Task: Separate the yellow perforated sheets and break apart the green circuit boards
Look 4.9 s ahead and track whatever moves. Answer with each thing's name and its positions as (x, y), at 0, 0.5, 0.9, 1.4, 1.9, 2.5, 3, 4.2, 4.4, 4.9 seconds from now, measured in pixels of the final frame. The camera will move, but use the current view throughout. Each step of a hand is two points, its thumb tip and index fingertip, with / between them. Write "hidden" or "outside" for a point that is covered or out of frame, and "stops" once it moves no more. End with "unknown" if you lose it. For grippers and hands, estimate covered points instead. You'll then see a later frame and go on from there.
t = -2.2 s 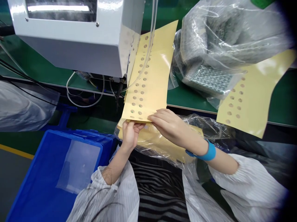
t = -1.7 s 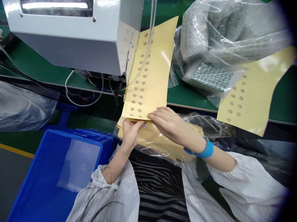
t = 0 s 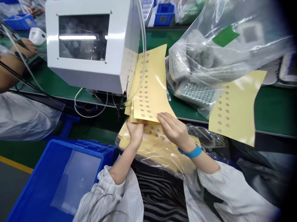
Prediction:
stack of yellow perforated sheets: (150, 88) (151, 80) (152, 82) (154, 98) (152, 106) (140, 133) (154, 137) (168, 145) (170, 144) (168, 130)
left hand: (148, 118)/(140, 113) (152, 111)/(148, 102) (144, 112)/(151, 102) (161, 140)/(162, 138) (148, 116)/(144, 114) (117, 136)/(126, 133) (121, 140)/(118, 136) (135, 142)/(133, 136) (134, 142)/(132, 138) (133, 133)/(129, 125)
right hand: (161, 124)/(154, 118) (164, 115)/(157, 106) (175, 104)/(165, 100) (165, 127)/(160, 124) (169, 122)/(172, 113) (161, 120)/(155, 119) (194, 137)/(173, 129) (205, 158)/(203, 149) (216, 161)/(213, 160) (208, 134)/(206, 122)

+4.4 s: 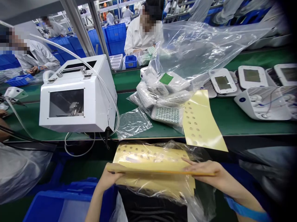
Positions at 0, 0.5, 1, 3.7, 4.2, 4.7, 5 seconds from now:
stack of yellow perforated sheets: (157, 170) (151, 156) (142, 123) (136, 119) stops
second stack of yellow perforated sheets: hidden hidden hidden (158, 158) (165, 159) stops
clear plastic bag of yellow sheets: (155, 163) (155, 163) (155, 163) (195, 151) (203, 154) (200, 158) (205, 164)
left hand: (125, 175)/(123, 171) (121, 165)/(118, 157) (141, 147)/(140, 146) (219, 181)/(225, 183) (181, 171)/(192, 174) (197, 178)/(191, 176) (198, 171)/(199, 173)
right hand: (194, 180)/(194, 179) (181, 153)/(180, 141) (136, 90)/(137, 88) (185, 169)/(181, 166) (194, 165)/(193, 162) (192, 166)/(191, 164) (200, 174)/(196, 169)

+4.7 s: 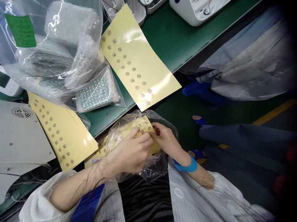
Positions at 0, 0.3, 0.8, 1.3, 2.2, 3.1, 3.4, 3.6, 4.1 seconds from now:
second stack of yellow perforated sheets: (125, 141) (128, 139) (127, 143) (130, 145) (131, 147) stops
clear plastic bag of yellow sheets: (130, 149) (136, 154) stops
left hand: (147, 155)/(143, 155) (150, 139)/(155, 137) (141, 133)/(149, 134) (133, 137)/(143, 137) (131, 137)/(138, 138) (131, 140)/(140, 145) (130, 140)/(140, 144) (130, 140)/(138, 146) (133, 141)/(142, 145)
right hand: (149, 131)/(149, 129) (158, 135)/(154, 130) (150, 138)/(153, 144) (148, 142)/(148, 138) (148, 134)/(155, 136) (140, 145)/(146, 151) (141, 144)/(149, 149) (140, 147)/(149, 149) (142, 142)/(147, 148)

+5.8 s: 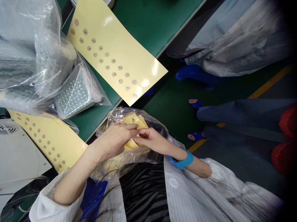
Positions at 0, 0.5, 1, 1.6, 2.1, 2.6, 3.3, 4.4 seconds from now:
second stack of yellow perforated sheets: (126, 143) (127, 143) (128, 143) (119, 157) (143, 137) (127, 154) (121, 148) (126, 141)
right hand: (132, 138)/(137, 143) (138, 126)/(148, 129) (144, 125)/(144, 123) (138, 130)/(136, 129) (142, 135)/(147, 129) (136, 138)/(143, 140) (140, 128)/(144, 127) (139, 128)/(143, 125)

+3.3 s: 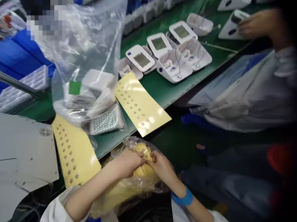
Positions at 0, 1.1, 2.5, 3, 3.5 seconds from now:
second stack of yellow perforated sheets: (128, 174) (133, 170) (137, 167) (134, 173) (141, 173)
right hand: (147, 160)/(151, 160) (146, 159)/(150, 157) (150, 156)/(153, 159) (146, 168)/(143, 163) (152, 166)/(148, 157)

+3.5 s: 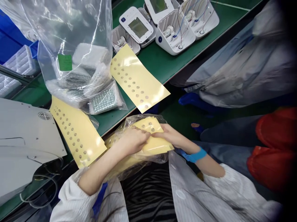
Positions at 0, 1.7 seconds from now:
second stack of yellow perforated sheets: (142, 143) (51, 109)
left hand: (146, 141)/(146, 140) (63, 190)/(61, 173)
right hand: (151, 136)/(147, 131) (115, 147)/(114, 129)

